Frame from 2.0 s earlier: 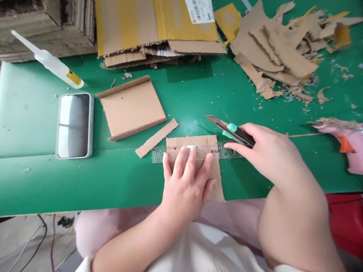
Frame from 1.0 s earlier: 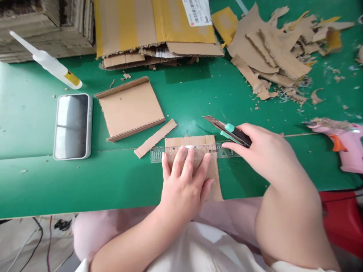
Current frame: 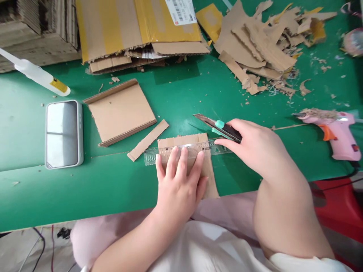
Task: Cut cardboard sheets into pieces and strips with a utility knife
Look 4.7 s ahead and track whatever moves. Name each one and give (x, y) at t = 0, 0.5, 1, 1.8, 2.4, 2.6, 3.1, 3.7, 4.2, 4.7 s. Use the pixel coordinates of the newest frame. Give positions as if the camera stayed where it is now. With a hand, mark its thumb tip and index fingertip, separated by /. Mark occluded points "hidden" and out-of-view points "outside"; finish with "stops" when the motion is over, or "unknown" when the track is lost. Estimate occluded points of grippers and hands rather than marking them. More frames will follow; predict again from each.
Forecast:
utility knife with teal slider: (220, 127) (219, 127) (220, 128) (209, 124) (195, 134) (188, 139) (185, 142) (160, 135) (173, 117) (189, 130)
narrow cardboard strip: (149, 141) (149, 141) (149, 141) (149, 141) (149, 141) (149, 141) (149, 141) (146, 144) (162, 128) (179, 141)
right hand: (216, 138)/(227, 137) (216, 138)/(227, 138) (216, 139)/(229, 138) (207, 132)/(219, 125) (196, 140)/(212, 132) (192, 146)/(206, 138) (189, 147)/(202, 143) (166, 138)/(161, 133) (175, 134)/(187, 127) (188, 141)/(199, 136)

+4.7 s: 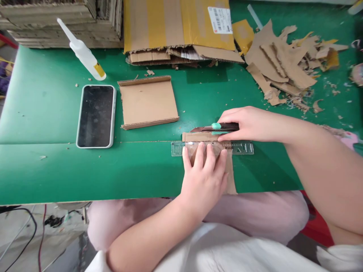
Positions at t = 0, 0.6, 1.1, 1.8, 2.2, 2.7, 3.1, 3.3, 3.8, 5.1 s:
utility knife with teal slider: (216, 128) (208, 126) (209, 128) (207, 127) (207, 127) (208, 128) (214, 110) (240, 107) (241, 133) (284, 121)
narrow cardboard strip: (204, 137) (205, 137) (206, 137) (205, 138) (205, 138) (205, 138) (212, 122) (215, 110) stops
right hand: (215, 138)/(223, 134) (212, 139)/(221, 134) (211, 139)/(218, 134) (212, 139)/(220, 134) (212, 139)/(220, 134) (211, 138)/(218, 135) (216, 124)/(224, 119) (232, 116)/(238, 112) (238, 146)/(246, 142) (268, 127)/(275, 133)

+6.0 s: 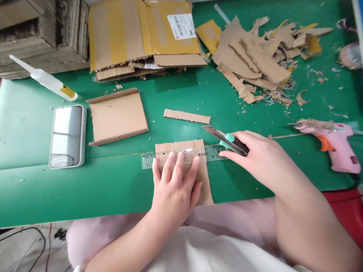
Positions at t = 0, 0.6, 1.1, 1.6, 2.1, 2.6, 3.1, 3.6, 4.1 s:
utility knife with teal slider: (228, 141) (225, 142) (224, 142) (222, 142) (235, 133) (193, 143) (185, 145) (189, 145) (195, 145)
right hand: (221, 152)/(231, 148) (219, 154)/(236, 154) (218, 153)/(232, 152) (217, 151)/(230, 151) (227, 139)/(238, 145) (192, 150)/(210, 146) (190, 151)/(204, 147) (189, 152)/(207, 145) (195, 152)/(211, 142)

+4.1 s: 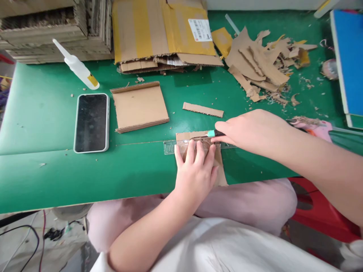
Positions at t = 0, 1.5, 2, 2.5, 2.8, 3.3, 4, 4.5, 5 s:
utility knife with teal slider: (212, 134) (226, 133) (226, 134) (226, 133) (232, 125) (228, 134) (228, 135) (227, 135) (239, 121)
right hand: (213, 139)/(225, 132) (223, 146)/(227, 136) (224, 146)/(228, 137) (223, 143)/(230, 137) (229, 136)/(237, 131) (230, 145)/(235, 137) (231, 146)/(232, 138) (230, 145)/(230, 137) (233, 128)/(236, 125)

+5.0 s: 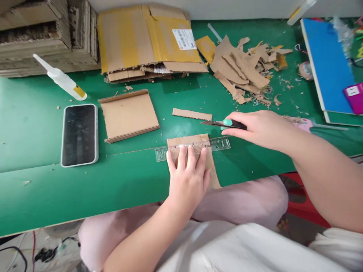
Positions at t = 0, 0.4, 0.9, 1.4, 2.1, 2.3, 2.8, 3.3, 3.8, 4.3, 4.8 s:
utility knife with teal slider: (227, 124) (217, 133) (206, 137) (202, 138) (207, 135) (207, 136) (208, 135) (210, 136) (211, 136) (208, 136) (212, 135)
right hand: (221, 132)/(225, 128) (214, 138)/(224, 136) (206, 142)/(216, 137) (204, 140)/(214, 135) (208, 141)/(218, 133) (208, 141)/(219, 134) (209, 141)/(219, 133) (210, 142)/(220, 135) (212, 141)/(222, 134) (210, 140)/(221, 134) (213, 140)/(222, 132)

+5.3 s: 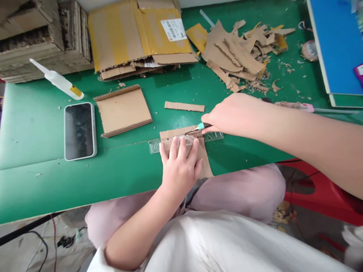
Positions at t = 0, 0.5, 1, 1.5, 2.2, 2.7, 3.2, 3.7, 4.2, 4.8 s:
utility knife with teal slider: (201, 126) (206, 125) (203, 127) (208, 125) (205, 127) (210, 126) (212, 125) (210, 125) (215, 124) (216, 123)
right hand: (203, 130)/(214, 124) (208, 129)/(218, 122) (207, 130)/(216, 123) (211, 130)/(219, 121) (209, 131)/(217, 123) (212, 130)/(220, 122) (216, 129)/(223, 121) (213, 130)/(222, 122) (217, 128)/(226, 121) (220, 127)/(228, 120)

